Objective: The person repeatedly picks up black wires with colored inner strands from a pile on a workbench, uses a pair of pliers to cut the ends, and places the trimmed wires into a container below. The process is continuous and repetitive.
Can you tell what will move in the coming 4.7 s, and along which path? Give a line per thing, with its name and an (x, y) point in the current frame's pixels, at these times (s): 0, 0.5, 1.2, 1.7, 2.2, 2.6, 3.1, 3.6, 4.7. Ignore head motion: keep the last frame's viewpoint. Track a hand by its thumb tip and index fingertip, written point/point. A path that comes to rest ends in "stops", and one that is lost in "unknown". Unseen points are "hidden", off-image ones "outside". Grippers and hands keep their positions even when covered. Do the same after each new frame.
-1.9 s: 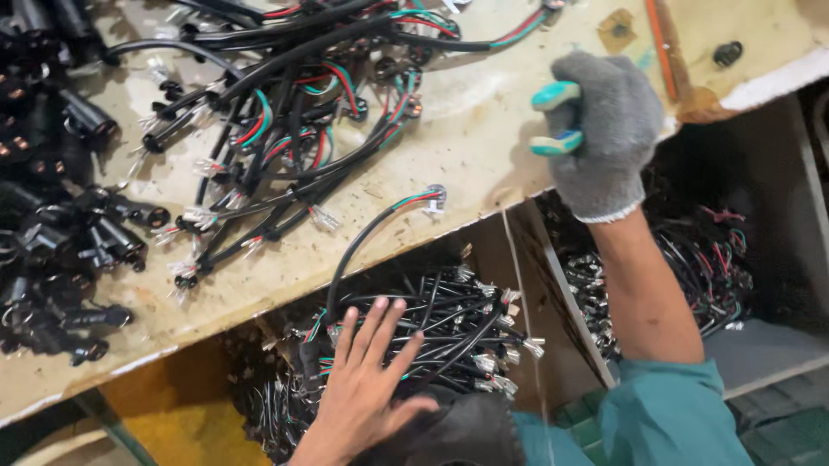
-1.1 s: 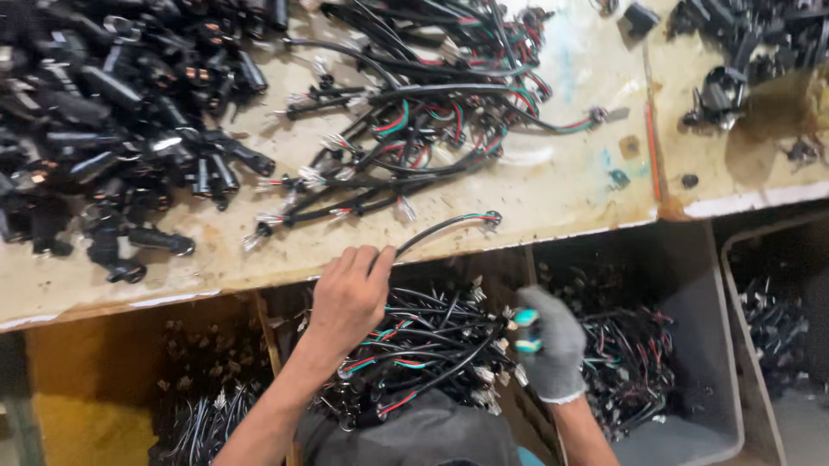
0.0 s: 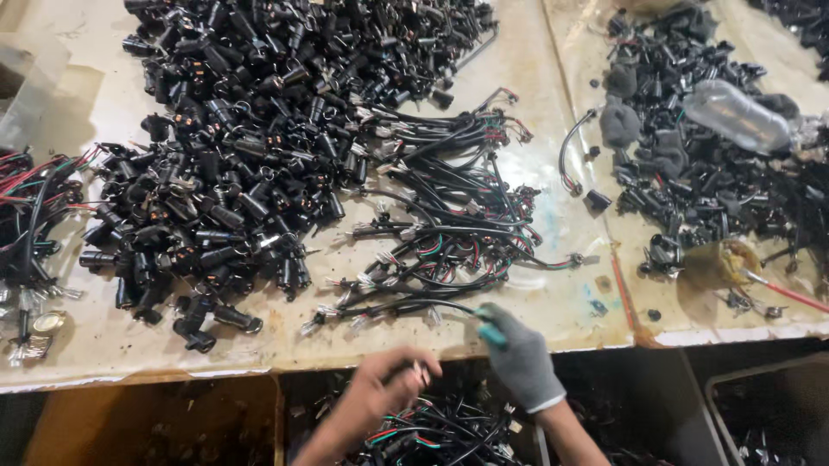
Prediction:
teal-handled pliers: (490, 329) (466, 398) (515, 314) (465, 329) (469, 330) (466, 383) (560, 369) (518, 294) (469, 323)
black wire with colored strands: (434, 306) (402, 351) (462, 445) hidden hidden hidden hidden hidden hidden
black wire with colored strands: hidden hidden hidden (407, 298) (414, 297) (412, 309) (399, 329) (468, 434) hidden
black cylindrical switch housing: (408, 373) (418, 401) hidden hidden hidden hidden hidden hidden hidden
black cylindrical switch housing: hidden hidden hidden (326, 195) (355, 321) (408, 381) (414, 394) hidden hidden
left hand: (419, 377)/(431, 372) (425, 406)/(433, 392) (425, 427)/(450, 378) (336, 230)/(344, 213) (360, 319)/(371, 307) (408, 384)/(420, 374) (420, 391)/(428, 378) (432, 431)/(450, 373) (324, 225)/(327, 211)
right hand: (489, 337)/(489, 309) (443, 393)/(439, 382) (491, 315)/(491, 313) (468, 335)/(465, 312) (483, 341)/(482, 318) (444, 372)/(450, 352) (492, 370)/(498, 362) (463, 303)/(472, 301) (477, 331)/(485, 321)

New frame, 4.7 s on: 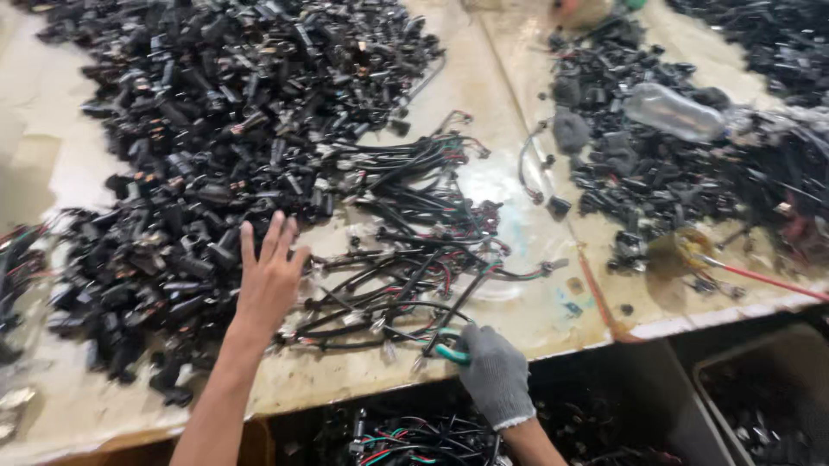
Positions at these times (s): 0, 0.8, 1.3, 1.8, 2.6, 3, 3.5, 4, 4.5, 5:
teal-handled pliers: (451, 348) (466, 410) (438, 380) (484, 368) (449, 312) (496, 316) (466, 361) (451, 438) (500, 400) (514, 396)
black wire with colored strands: (421, 307) (404, 349) (356, 352) (358, 353) hidden hidden hidden hidden hidden hidden
black wire with colored strands: hidden hidden hidden hidden (444, 294) (450, 307) (442, 300) (405, 349) stops
black cylindrical switch housing: hidden hidden hidden hidden hidden (289, 197) (399, 419) (405, 429) (412, 429) (404, 428)
left hand: (300, 266)/(302, 252) (394, 440)/(400, 420) (408, 440)/(408, 410) (408, 445)/(403, 418) (335, 218)/(321, 185) (300, 195)/(299, 184) (402, 411)/(414, 415) (405, 423)/(416, 416) (408, 418)/(417, 411) (405, 424)/(417, 424)
right hand: (460, 355)/(466, 345) (430, 409)/(432, 400) (415, 413)/(416, 409) (447, 382)/(455, 384) (452, 320)/(457, 291) (513, 324)/(503, 303) (468, 364)/(470, 344) (438, 396)/(436, 378) (455, 402)/(449, 383) (444, 426)/(447, 412)

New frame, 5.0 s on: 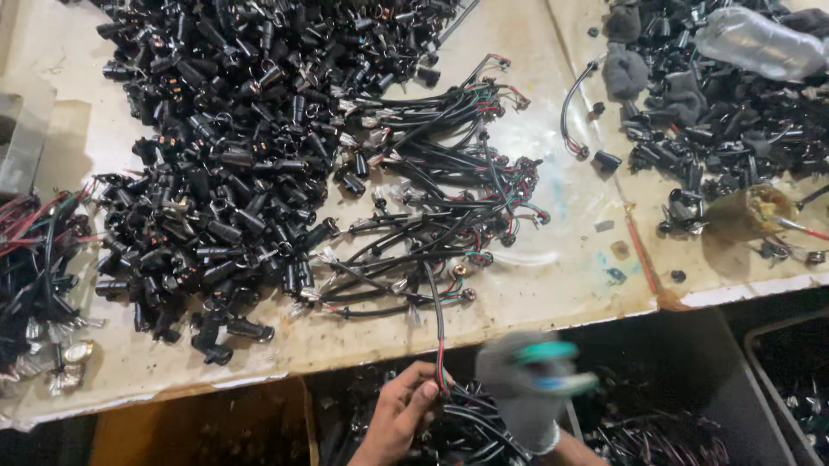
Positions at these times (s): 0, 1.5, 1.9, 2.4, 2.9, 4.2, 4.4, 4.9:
teal-handled pliers: (552, 368) (504, 283) (504, 284) (450, 442) (571, 394) (479, 306) (514, 300) (469, 422)
black wire with colored strands: hidden hidden hidden hidden hidden (433, 296) (447, 300) (414, 312)
black cylindrical switch housing: hidden hidden (346, 182) (423, 395) (446, 404) hidden hidden hidden
left hand: (435, 387)/(447, 387) (351, 200)/(358, 178) (360, 192)/(359, 170) (431, 391)/(444, 381) (452, 408)/(460, 385) (453, 421)/(453, 388) (441, 434)/(460, 403) (435, 381)/(448, 379)
right hand: (475, 395)/(479, 382) (497, 293)/(497, 258) (500, 288)/(502, 259) (452, 400)/(444, 385) (524, 393)/(534, 385) (476, 309)/(478, 289) (481, 328)/(484, 321) (451, 415)/(446, 400)

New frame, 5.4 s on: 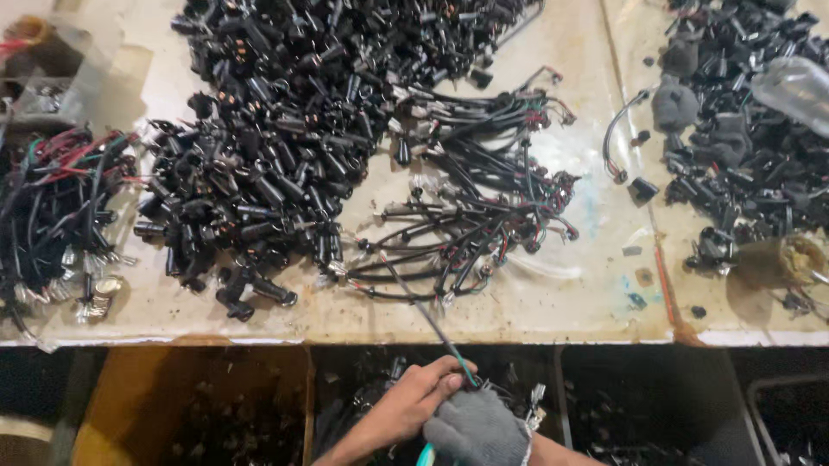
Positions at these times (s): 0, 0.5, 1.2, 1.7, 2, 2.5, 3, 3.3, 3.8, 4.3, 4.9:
teal-handled pliers: (427, 454) (577, 311) (481, 342) (542, 321) (475, 393) (563, 367) (488, 318) (485, 323) (467, 322) (445, 436) (493, 384)
black wire with colored strands: (427, 317) (470, 387) hidden hidden hidden hidden hidden hidden hidden hidden hidden
black wire with colored strands: hidden hidden hidden (472, 291) (395, 332) (397, 330) hidden hidden hidden hidden hidden
black wire with colored strands: hidden (409, 284) (409, 284) (409, 284) (409, 284) (409, 284) (403, 305) (411, 313) (401, 311) (436, 322) (413, 305)
black cylindrical switch housing: (453, 384) (405, 373) (419, 347) (412, 375) (429, 388) (434, 390) hidden hidden hidden hidden hidden
black cylindrical switch housing: hidden hidden hidden hidden hidden hidden hidden (315, 241) (322, 270) (428, 383) (437, 377)
left hand: (460, 375)/(471, 368) (411, 352)/(417, 363) (408, 327)/(419, 340) (433, 370)/(444, 349) (439, 390)/(446, 380) (448, 396)/(455, 380) (408, 400)/(403, 388) (335, 257)/(327, 251) (346, 279)/(331, 266) (434, 389)/(443, 373) (454, 387)/(454, 366)
right hand: (448, 427)/(442, 415) (556, 307)/(558, 302) (438, 357)/(449, 335) (498, 326)/(497, 327) (452, 402)/(452, 380) (509, 369)/(512, 368) (494, 314)/(482, 290) (493, 326)/(483, 311) (473, 323)/(482, 304) (456, 426)/(456, 407) (489, 359)/(487, 352)

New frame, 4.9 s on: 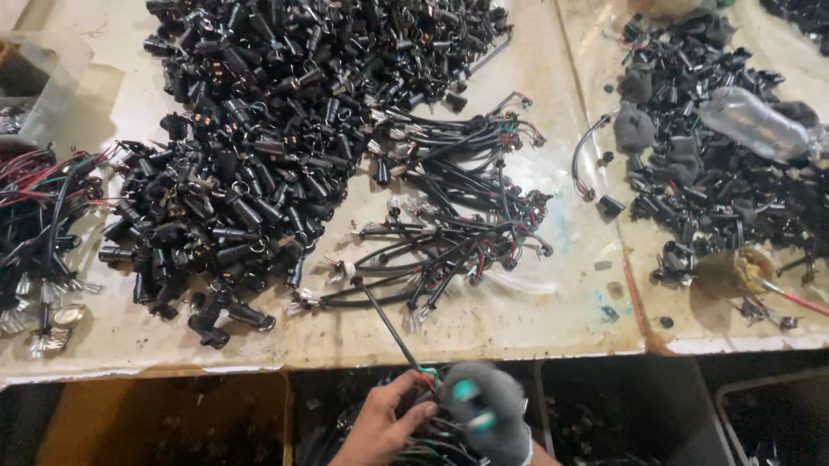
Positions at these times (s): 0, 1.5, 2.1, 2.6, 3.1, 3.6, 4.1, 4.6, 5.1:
teal-handled pliers: (473, 404) (497, 242) (450, 322) (447, 334) (454, 337) (517, 318) (471, 376) (479, 371) (537, 347)
black wire with colored strands: (391, 326) (445, 420) hidden hidden hidden hidden hidden hidden hidden
black wire with colored strands: hidden (458, 227) (422, 257) (423, 266) (428, 276) (447, 269) (430, 292) (389, 321) (385, 341)
black cylindrical switch housing: hidden hidden hidden hidden (391, 227) (469, 392) (422, 376) (427, 391) (420, 413)
left hand: (435, 409)/(434, 387) (386, 449)/(395, 419) (405, 183)/(382, 165) (370, 198)/(386, 172) (375, 236)/(371, 220) (437, 405)/(451, 376) (431, 396)/(437, 362) (439, 402)/(439, 370) (438, 428)/(439, 395)
right hand: (468, 378)/(466, 371) (501, 246)/(518, 217) (465, 317)/(452, 288) (455, 338)/(456, 324) (465, 340)/(465, 321) (483, 343)/(487, 336) (449, 384)/(447, 374) (451, 379)/(448, 368) (497, 356)/(504, 360)

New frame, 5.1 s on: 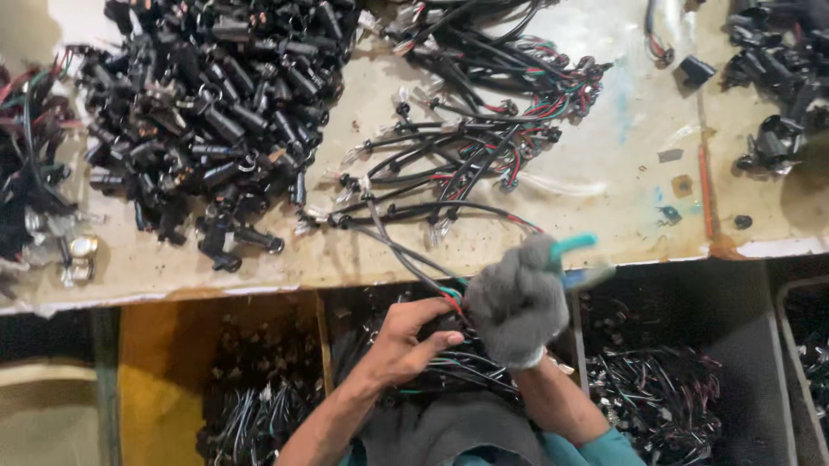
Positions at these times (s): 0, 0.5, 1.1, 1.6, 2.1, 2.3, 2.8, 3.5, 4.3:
teal-handled pliers: (578, 259) (467, 209) (490, 254) (519, 245) (466, 345) (526, 307) (550, 241) (503, 237) (663, 328)
black wire with colored strands: (399, 255) (490, 328) hidden hidden hidden hidden hidden hidden hidden
black wire with colored strands: hidden hidden (430, 205) (449, 208) (387, 250) (395, 237) (481, 340) hidden hidden
black wire with colored strands: (477, 207) (477, 207) (477, 207) (477, 207) (477, 207) (477, 207) (468, 206) (441, 223) (392, 282)
black cylindrical switch housing: hidden hidden (270, 183) (338, 238) (429, 321) (426, 310) hidden hidden hidden
black cylindrical switch housing: hidden hidden hidden hidden hidden hidden hidden (357, 232) (451, 315)
left hand: (462, 338)/(463, 306) (462, 406)/(499, 340) (308, 191)/(292, 181) (372, 254)/(342, 232) (451, 329)/(455, 296) (446, 314)/(451, 300) (442, 366)/(466, 306) (348, 227)/(380, 215) (461, 322)/(469, 303)
right hand: (527, 271)/(535, 275) (463, 215)/(458, 190) (496, 257)/(501, 236) (505, 253)/(508, 231) (448, 322)/(443, 313) (472, 307)/(476, 300) (534, 230)/(540, 216) (516, 240)/(524, 225) (578, 310)/(572, 326)

